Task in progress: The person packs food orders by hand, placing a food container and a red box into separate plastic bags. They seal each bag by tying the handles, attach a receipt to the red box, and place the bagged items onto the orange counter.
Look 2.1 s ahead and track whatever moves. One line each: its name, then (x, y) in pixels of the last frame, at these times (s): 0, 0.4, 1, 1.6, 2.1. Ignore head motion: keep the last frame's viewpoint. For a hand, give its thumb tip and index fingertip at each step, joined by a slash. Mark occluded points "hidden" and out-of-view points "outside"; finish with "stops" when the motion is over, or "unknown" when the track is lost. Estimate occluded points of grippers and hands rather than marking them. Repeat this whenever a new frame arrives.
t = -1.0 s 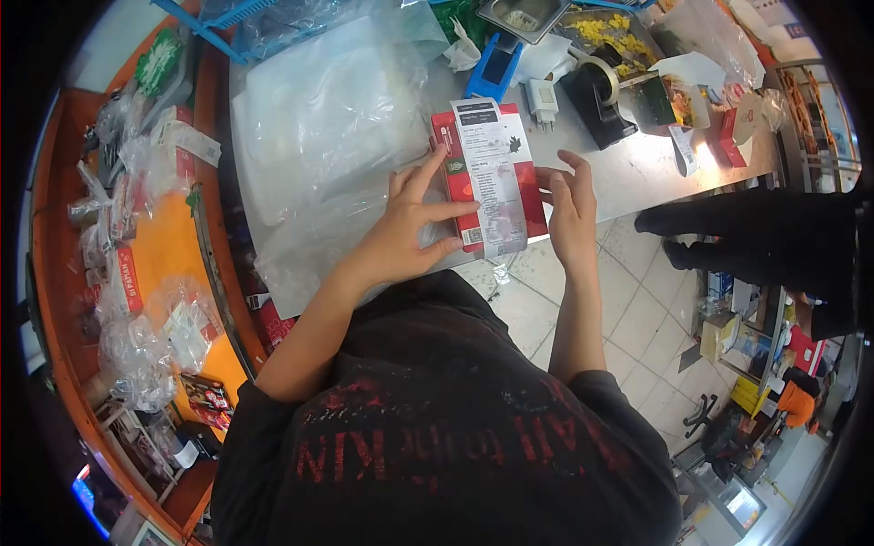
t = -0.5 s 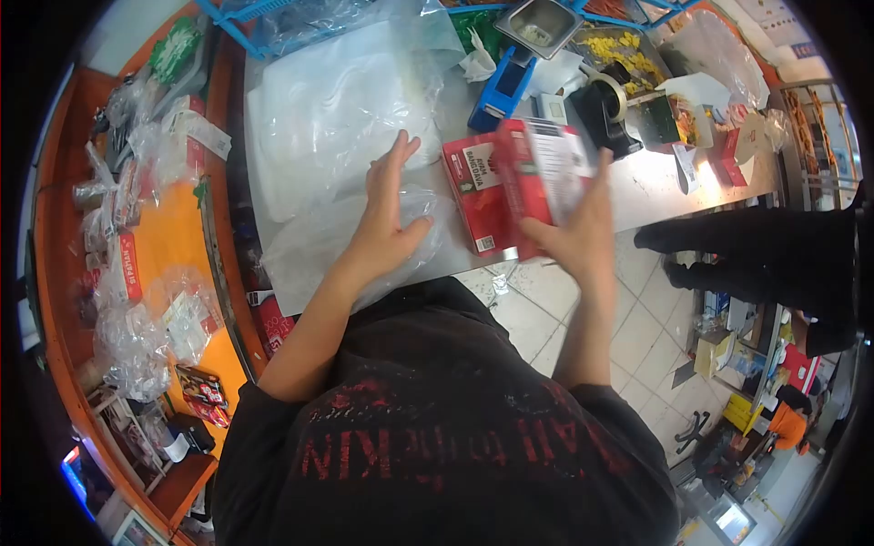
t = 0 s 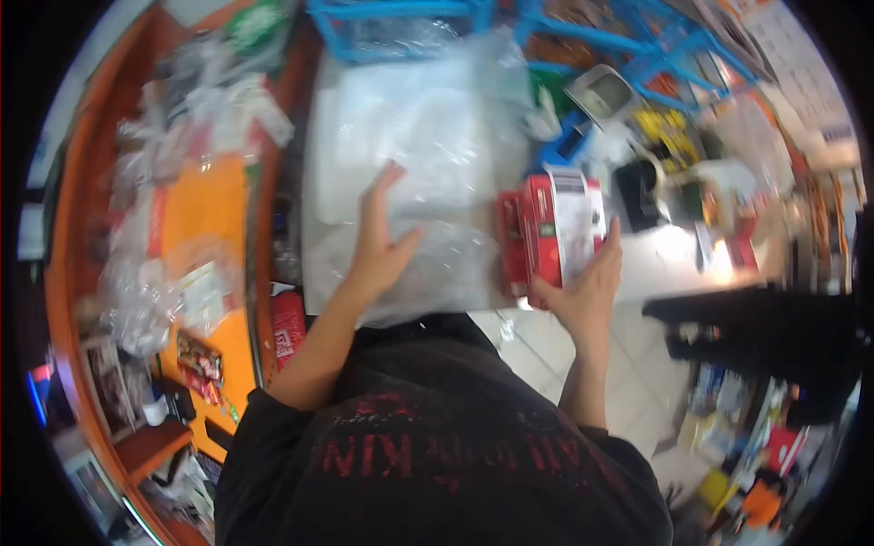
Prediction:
red box with taped receipt: (564, 232) (516, 212) hidden hidden hidden
left hand: (414, 230)/(393, 169) (289, 257)/(246, 218) (151, 352)/(133, 350) (153, 338)/(141, 337) (153, 339)/(143, 336)
right hand: (547, 276)/(623, 224) (487, 214)/(538, 139) (155, 263)/(154, 253) (154, 219)/(139, 190) (154, 219)/(144, 206)

